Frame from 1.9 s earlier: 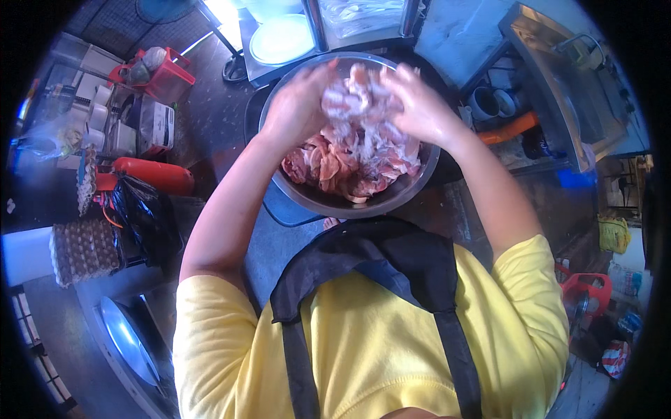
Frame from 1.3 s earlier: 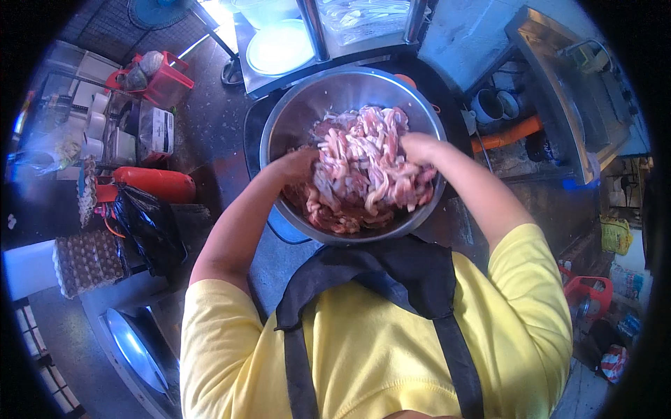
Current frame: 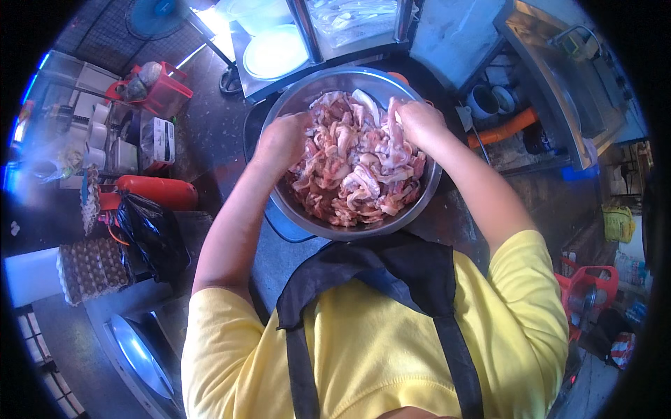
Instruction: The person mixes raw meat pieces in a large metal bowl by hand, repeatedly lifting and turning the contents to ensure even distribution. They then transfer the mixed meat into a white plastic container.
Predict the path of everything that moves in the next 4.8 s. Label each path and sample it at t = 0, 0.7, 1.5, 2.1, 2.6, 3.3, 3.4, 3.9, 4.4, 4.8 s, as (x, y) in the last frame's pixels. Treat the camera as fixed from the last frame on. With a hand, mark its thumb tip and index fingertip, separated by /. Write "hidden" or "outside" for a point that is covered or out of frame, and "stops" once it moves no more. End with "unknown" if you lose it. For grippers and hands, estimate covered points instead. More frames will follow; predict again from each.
pile of raw meat pieces: (354, 159) (353, 155) (362, 132) (353, 156) (353, 161) (349, 157) (350, 148) (355, 155) (356, 165) (357, 145)
left hand: (313, 137)/(317, 126) (343, 203)/(352, 150) (362, 127)/(351, 81) (303, 104)/(319, 117) (342, 151)/(352, 131) (338, 193)/(349, 163) (341, 185)/(349, 153) (303, 141)/(313, 149) (333, 137)/(356, 146) (337, 131)/(343, 128)
right hand: (393, 128)/(392, 125) (375, 169)/(364, 157) (377, 94)/(369, 75) (359, 88)/(364, 105) (367, 148)/(366, 138) (373, 175)/(360, 156) (374, 169)/(363, 154) (390, 103)/(398, 103) (377, 122)/(366, 133) (369, 99)/(360, 103)

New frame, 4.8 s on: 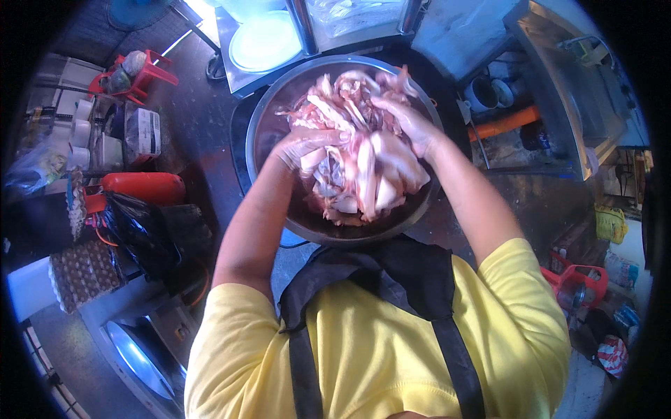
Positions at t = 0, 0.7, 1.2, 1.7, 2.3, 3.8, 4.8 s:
pile of raw meat pieces: (356, 152) (352, 159) (355, 141) (348, 160) (346, 146) (321, 127) (321, 127)
round white plastic lid: (264, 42) (264, 42) (264, 42) (264, 42) (264, 42) (249, 71) (133, 108)
large white plastic container: (252, 6) (252, 6) (252, 6) (252, 6) (252, 6) (252, 6) (242, 29)
left hand: (335, 136)/(341, 130) (331, 145)/(344, 160) (319, 136)/(328, 120) (299, 168)/(295, 149) (210, 263)/(209, 262) (196, 38)/(200, 34) (219, 66)/(225, 58)
right hand: (372, 100)/(361, 102) (389, 127)/(370, 143) (394, 90)/(374, 95) (351, 156)/(350, 115) (366, 145)/(366, 130) (276, 67)/(308, 62) (152, 153)/(158, 156)

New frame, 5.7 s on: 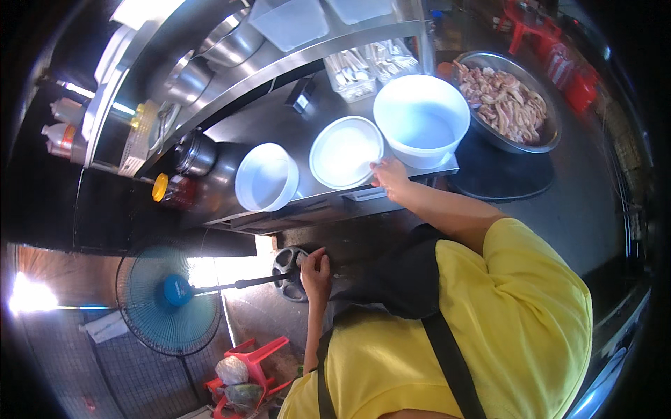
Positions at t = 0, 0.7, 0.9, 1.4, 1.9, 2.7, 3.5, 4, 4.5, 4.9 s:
pile of raw meat pieces: (502, 103) (507, 102) (492, 111) (497, 119) (522, 106) (527, 117) (527, 117) (508, 120) (503, 118) (501, 133)
round white plastic lid: (347, 153) (344, 139) stops
handful of raw meat: hidden hidden hidden (496, 138) (517, 113) (498, 21) (425, 121) stops
left hand: (323, 257)/(320, 251) (504, 105)/(498, 96) (479, 87)/(460, 77) (488, 116)/(461, 120) (509, 102)/(504, 94) outside (420, 135)/(407, 124) (398, 155)/(390, 152) (470, 95)/(463, 104) (461, 110)/(467, 121)
right hand: (369, 165)/(373, 167) (517, 118)/(525, 112) (509, 113)/(518, 122) (505, 127)/(506, 133) (520, 117)/(511, 105) outside (453, 70)/(445, 70) (495, 114)/(493, 99) (498, 121)/(492, 83) (494, 125)/(485, 91)

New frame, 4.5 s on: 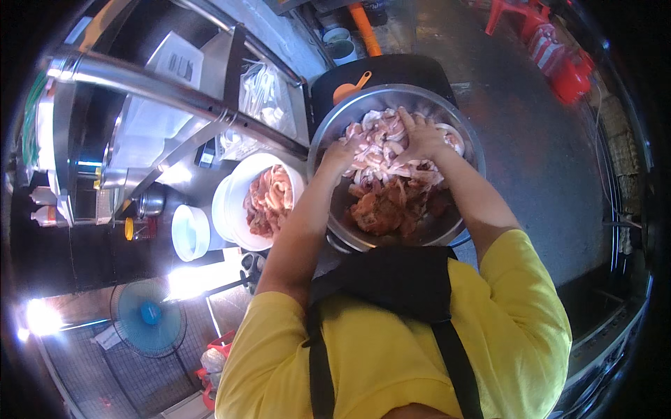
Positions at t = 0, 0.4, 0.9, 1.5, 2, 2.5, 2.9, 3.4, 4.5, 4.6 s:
pile of raw meat pieces: (396, 168) (403, 179) (390, 190) (390, 190) (390, 190) (390, 190) (390, 190) (409, 169) (392, 172) (392, 172)
handful of raw meat: (380, 145) (374, 150) (352, 140) (197, 196) (261, 199) (269, 193) (264, 197) stops
left hand: (357, 140)/(356, 147) (360, 149)/(375, 156) (331, 138)/(348, 124) (180, 193)/(197, 168) (272, 215)/(247, 186) (279, 211)/(253, 189) (266, 200)/(252, 176) (294, 192)/(289, 168) (269, 206)/(252, 187) (273, 208)/(256, 188)
right hand: (401, 164)/(405, 109) (391, 172)/(388, 125) (367, 166)/(374, 97) (217, 202)/(194, 137) (281, 210)/(258, 182) (282, 200)/(277, 173) (291, 167)/(287, 157) (368, 214)/(352, 199) (266, 183)/(257, 162) (271, 184)/(259, 164)

